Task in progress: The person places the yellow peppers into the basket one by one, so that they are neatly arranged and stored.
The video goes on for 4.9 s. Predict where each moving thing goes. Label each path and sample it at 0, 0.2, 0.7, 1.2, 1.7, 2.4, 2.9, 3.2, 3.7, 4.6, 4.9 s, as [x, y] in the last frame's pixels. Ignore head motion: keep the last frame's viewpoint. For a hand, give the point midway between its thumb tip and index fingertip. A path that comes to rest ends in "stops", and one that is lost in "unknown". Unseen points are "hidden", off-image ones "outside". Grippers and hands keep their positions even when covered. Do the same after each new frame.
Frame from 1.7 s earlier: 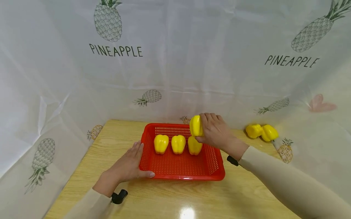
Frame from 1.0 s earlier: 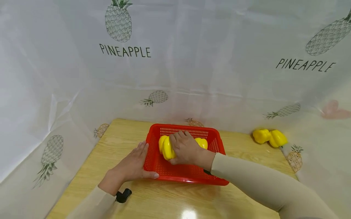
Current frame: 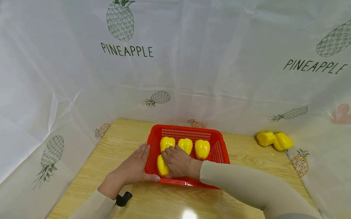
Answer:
yellow bell pepper: [265, 139] [265, 139] [265, 139] [265, 139] [265, 139] [265, 139] [265, 139] [265, 139] [265, 137] [261, 148] [258, 147]
right hand: [163, 167] [163, 167] [165, 168] [164, 168] [170, 155] [220, 131] [262, 131] [273, 136] [270, 140] [266, 148] [262, 150]

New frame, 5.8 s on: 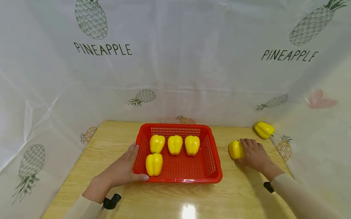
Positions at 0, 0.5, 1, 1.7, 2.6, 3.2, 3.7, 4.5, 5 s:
yellow bell pepper: [236, 150] [235, 150] [234, 147] [227, 136] [178, 154] [176, 162] [175, 163] stops
right hand: [242, 152] [238, 152] [238, 149] [230, 138] [179, 156] [177, 165] stops

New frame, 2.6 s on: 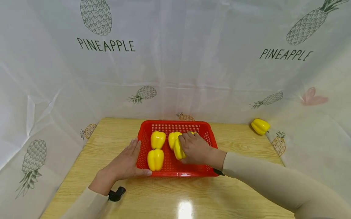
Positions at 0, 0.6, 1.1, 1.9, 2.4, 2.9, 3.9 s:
yellow bell pepper: [180, 149] [178, 157] [177, 159] stops
right hand: [181, 151] [178, 160] [176, 161] [177, 162] [177, 160] stops

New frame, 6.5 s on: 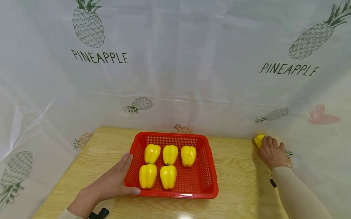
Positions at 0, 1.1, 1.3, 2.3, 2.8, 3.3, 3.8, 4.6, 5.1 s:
yellow bell pepper: [262, 141] [257, 140] [257, 141] [243, 155] [233, 164] [234, 162] [233, 161] [234, 156] [221, 148]
right hand: [267, 148] [260, 148] [259, 149] [249, 157] [236, 164] [236, 163] [234, 162] [236, 157] [222, 149]

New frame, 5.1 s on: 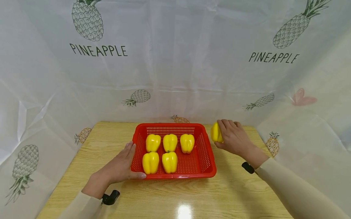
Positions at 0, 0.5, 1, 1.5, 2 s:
yellow bell pepper: [218, 133] [192, 151] [187, 160] stops
right hand: [219, 134] [192, 153] [186, 162] stops

